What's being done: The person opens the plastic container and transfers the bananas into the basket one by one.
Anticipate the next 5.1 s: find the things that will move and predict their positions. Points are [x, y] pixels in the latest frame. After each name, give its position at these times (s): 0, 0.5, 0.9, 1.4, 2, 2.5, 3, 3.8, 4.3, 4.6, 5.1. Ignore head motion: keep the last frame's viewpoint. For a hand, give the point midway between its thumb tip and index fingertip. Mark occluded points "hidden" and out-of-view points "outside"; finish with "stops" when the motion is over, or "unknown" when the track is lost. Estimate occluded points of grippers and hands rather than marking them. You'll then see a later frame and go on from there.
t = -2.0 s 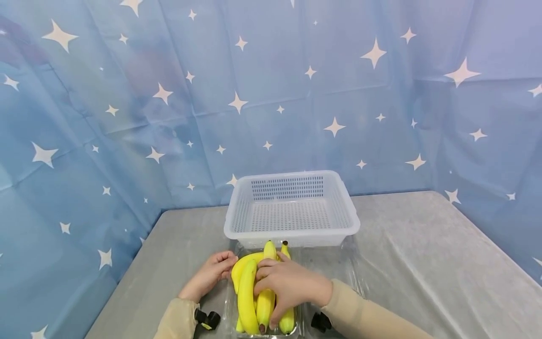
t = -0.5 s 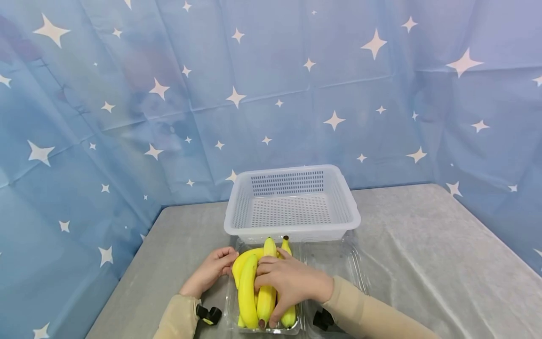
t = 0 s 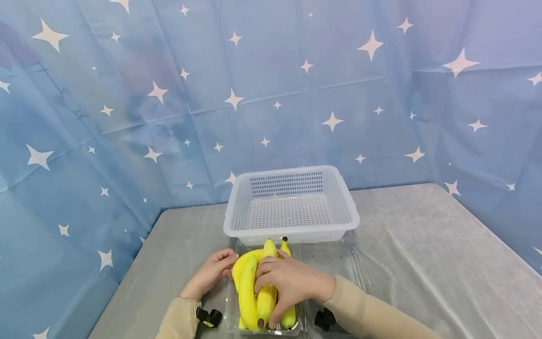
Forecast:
yellow banana: [268, 284] [271, 281] [273, 281] [274, 280] [275, 281] [274, 278] [273, 278] [275, 274] [274, 271] [274, 268] [274, 266]
right hand: [269, 312] [273, 306] [278, 297] [281, 289] [280, 293] [278, 291] [277, 290] [278, 286] [278, 282] [278, 279] [279, 275]

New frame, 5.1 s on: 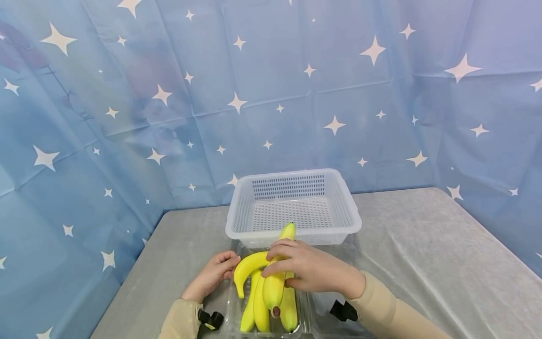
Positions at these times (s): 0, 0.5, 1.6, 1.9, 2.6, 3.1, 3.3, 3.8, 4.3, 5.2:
yellow banana: [276, 268] [275, 265] [276, 258] [275, 255] [279, 246] [282, 241] [284, 236] [282, 229] [283, 223] [276, 208]
right hand: [281, 277] [280, 275] [280, 267] [280, 264] [283, 256] [286, 253] [288, 249] [286, 243] [285, 238] [279, 222]

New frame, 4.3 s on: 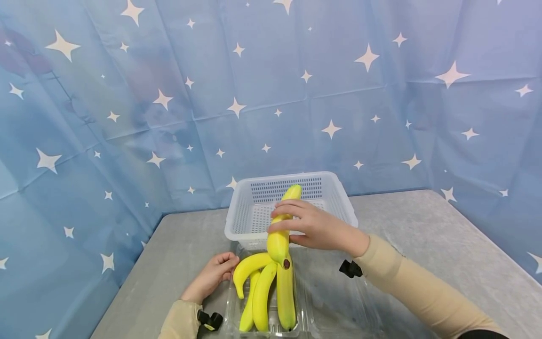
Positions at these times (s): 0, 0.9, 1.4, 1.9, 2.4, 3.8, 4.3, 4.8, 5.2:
yellow banana: [281, 222] [274, 208] [272, 204] [267, 203] [268, 195] [267, 190] [268, 189] [268, 186] [271, 184]
right hand: [284, 237] [277, 222] [277, 218] [271, 216] [272, 209] [270, 203] [270, 202] [271, 198] [273, 195]

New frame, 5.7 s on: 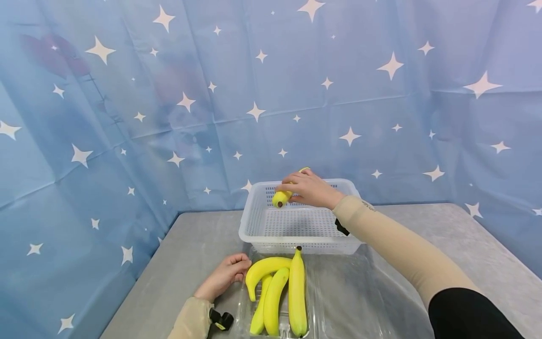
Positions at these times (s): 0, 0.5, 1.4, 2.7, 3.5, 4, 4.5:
yellow banana: [289, 187] [286, 190] [285, 197] [279, 210] [280, 206] [279, 208] [278, 217]
right hand: [290, 198] [289, 200] [286, 206] [279, 221] [282, 216] [279, 218] [277, 227]

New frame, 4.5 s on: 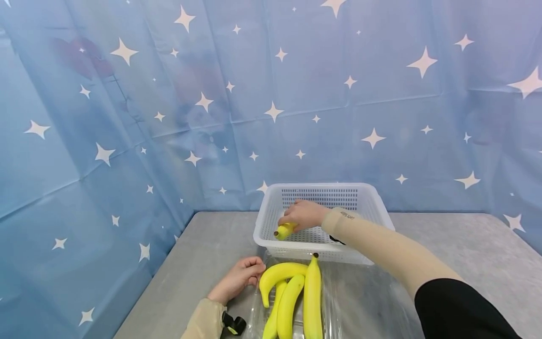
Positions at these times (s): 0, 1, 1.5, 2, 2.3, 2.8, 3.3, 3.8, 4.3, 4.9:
right hand: [293, 231] [297, 233] [298, 233] [299, 231] [296, 228] [286, 213] [294, 217] [298, 267] [311, 306] [316, 320]

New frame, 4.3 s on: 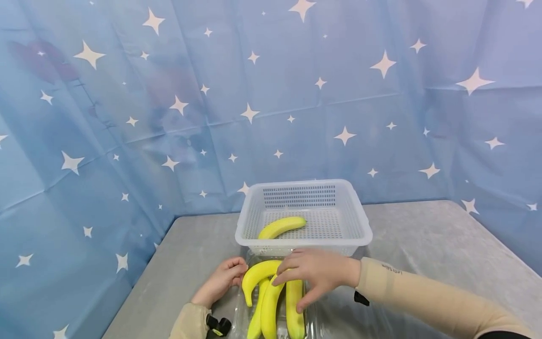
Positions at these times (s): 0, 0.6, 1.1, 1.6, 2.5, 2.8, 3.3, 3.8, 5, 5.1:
right hand: [291, 298] [296, 311] [297, 300] [295, 301] [296, 301] [296, 302] [295, 304] [292, 307] [294, 298] [294, 298]

